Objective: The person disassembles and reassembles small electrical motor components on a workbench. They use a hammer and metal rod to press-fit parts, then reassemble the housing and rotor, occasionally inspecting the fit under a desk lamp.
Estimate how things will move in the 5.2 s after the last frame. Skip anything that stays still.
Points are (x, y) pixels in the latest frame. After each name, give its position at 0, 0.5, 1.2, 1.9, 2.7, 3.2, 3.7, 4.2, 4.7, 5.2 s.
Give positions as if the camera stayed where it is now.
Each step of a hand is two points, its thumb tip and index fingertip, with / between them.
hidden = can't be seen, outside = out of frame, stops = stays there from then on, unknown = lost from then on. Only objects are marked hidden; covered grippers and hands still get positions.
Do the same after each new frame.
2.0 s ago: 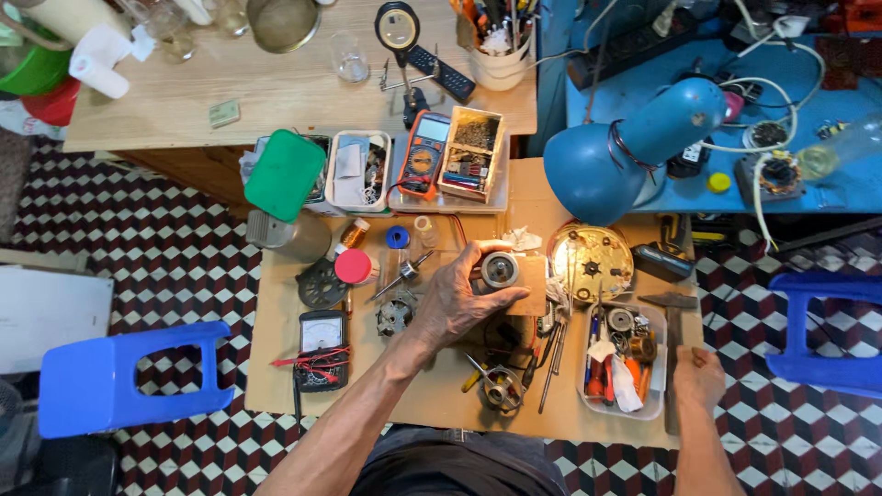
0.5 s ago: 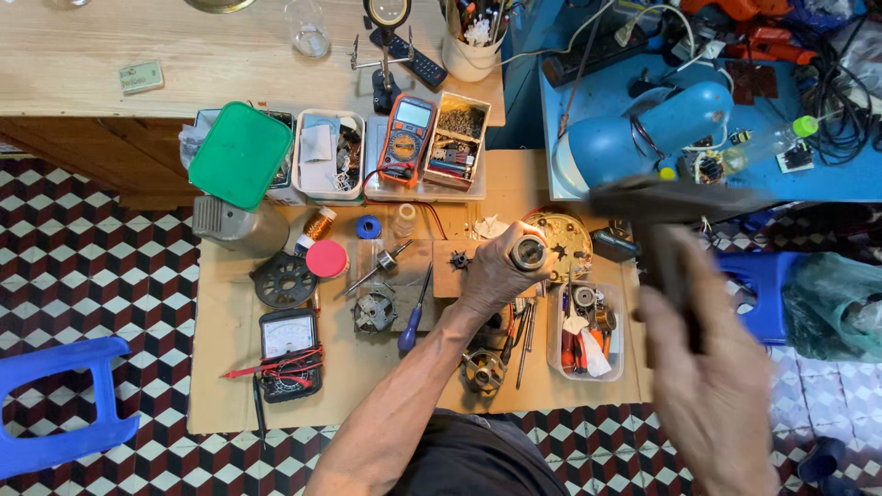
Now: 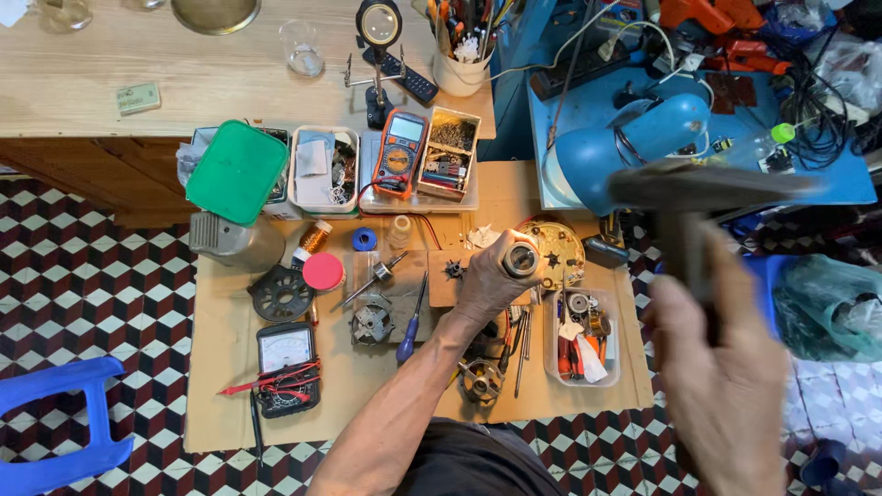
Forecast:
hammer with wooden handle: (685, 234) (633, 249) (798, 323) (648, 267) (591, 261) (590, 271) (638, 309) (561, 391) (537, 346) (552, 349)
left hand: (548, 266)/(527, 247) (548, 275)/(525, 246) (548, 276)/(526, 244) (548, 267)/(523, 244) (545, 271)/(519, 240) (549, 272)/(522, 242) (550, 271)/(525, 240) (438, 316)/(439, 304) (438, 428)/(434, 427) (440, 414)/(437, 411)
right hand: (664, 298)/(694, 250) (626, 295)/(656, 239) (624, 297)/(666, 240) (606, 298)/(644, 263) (571, 300)/(598, 262) (565, 301)/(587, 269) (607, 321)/(636, 299) (545, 384)/(547, 388) (530, 340)/(535, 348) (540, 347)/(549, 358)

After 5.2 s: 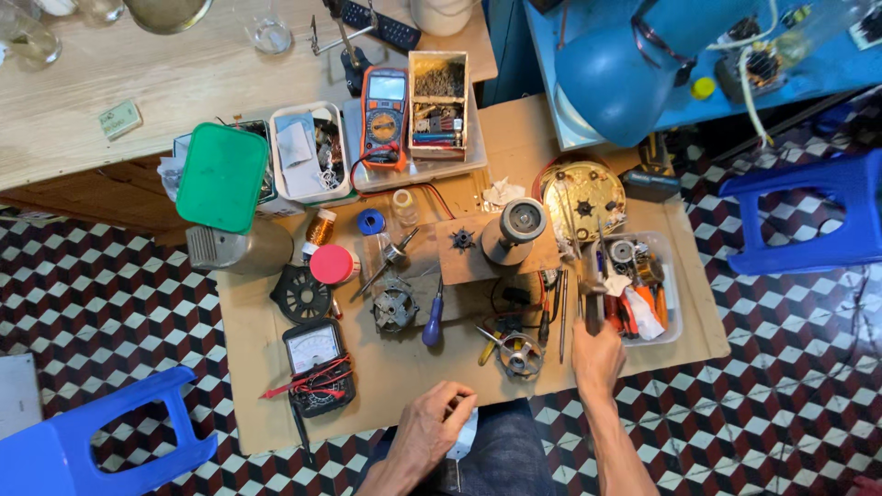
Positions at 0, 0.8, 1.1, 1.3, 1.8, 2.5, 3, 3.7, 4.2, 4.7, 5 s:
hammer with wooden handle: (594, 310) outside outside outside (794, 283) hidden hidden hidden hidden hidden hidden
short dark metal punch rod: hidden (490, 176) (525, 173) (525, 185) (521, 183) (545, 201) (543, 196) (533, 197) (540, 204) (532, 208) (539, 204)
left hand: (472, 402)/(469, 398) (513, 207)/(503, 186) (530, 195)/(515, 182) (530, 208)/(514, 197) (528, 205)/(514, 192) (541, 216)/(523, 198) (537, 212)/(520, 194) (535, 211)/(521, 198) stops
right hand: (579, 310)/(592, 321) (712, 311)/(702, 269) (785, 321)/(772, 267) (747, 322)/(771, 230) (667, 264)/(679, 215) (703, 235)/(702, 157) (784, 175)/(810, 76) (693, 223)/(708, 138) (677, 213)/(669, 122) (754, 171)/(781, 96) (664, 219)/(670, 157)

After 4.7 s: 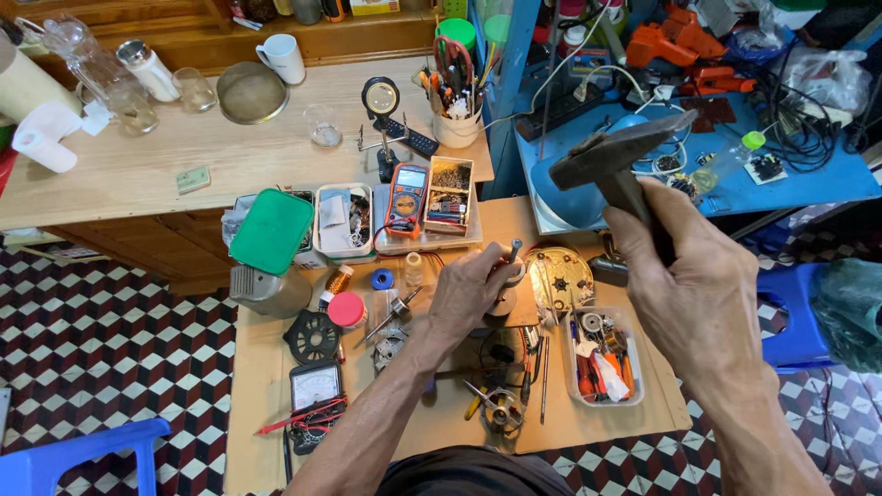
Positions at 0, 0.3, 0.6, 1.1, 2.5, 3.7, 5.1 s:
hammer with wooden handle: (623, 190) (582, 225) (563, 227) (559, 241) (598, 345) (611, 376) (611, 376)
cylindrical metal motor rotor: (511, 270) (510, 272) (510, 273) (510, 272) (510, 270) (520, 260) (435, 294)
short dark metal punch rod: (513, 254) (515, 252) (514, 253) (514, 256) hidden (442, 398) (442, 398)
left hand: (517, 267)/(502, 257) (517, 269)/(504, 258) (515, 269)/(504, 259) (516, 269)/(505, 259) (512, 299)/(480, 255) (536, 280)/(518, 237) (437, 277)/(444, 286)
right hand: (618, 226)/(630, 193) (579, 249)/(583, 219) (564, 255)/(571, 224) (560, 261)/(568, 229) (594, 350)/(608, 344) (501, 301)/(503, 286) (490, 338)/(489, 334)

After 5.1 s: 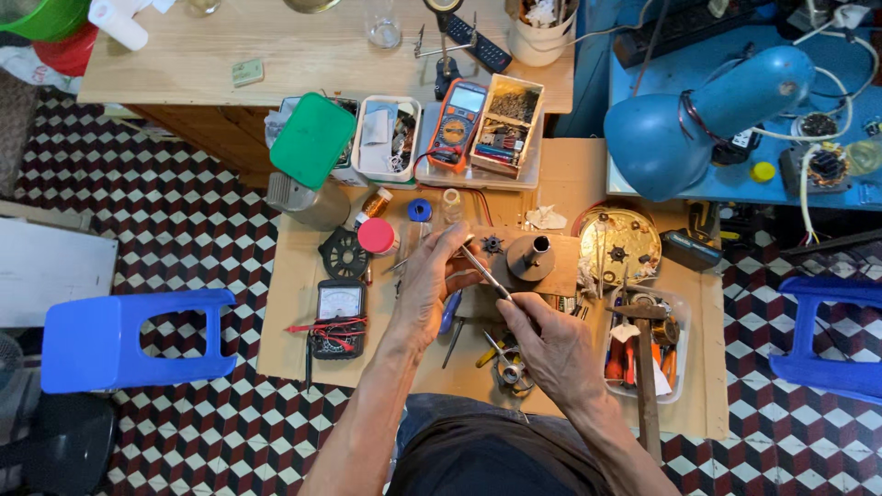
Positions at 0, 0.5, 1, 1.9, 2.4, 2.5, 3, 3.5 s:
cylindrical metal motor rotor: (452, 248) (450, 261) (440, 285) (485, 300) (378, 291) (383, 310) (408, 330) (462, 333)
short dark metal punch rod: (452, 344) (452, 344) (452, 344) (452, 344) (452, 344) (452, 344) (453, 350) (494, 335)
shiny steel rotor shaft: (485, 274) (468, 289) (467, 310) (503, 330) (403, 327) stops
left hand: (456, 230)/(466, 239) (448, 229)/(462, 247) (453, 256)/(451, 281) (496, 294)/(500, 286) (419, 292)/(397, 277) (422, 311)/(403, 298) (442, 337)/(421, 316) (485, 346)/(478, 323)
right hand: (503, 311)/(504, 303) (486, 316)/(479, 338) (493, 340)/(478, 364) (510, 356)/(507, 347) (483, 360)/(486, 359) (454, 353)/(464, 355) (453, 346)/(462, 343) (483, 340)/(492, 327)

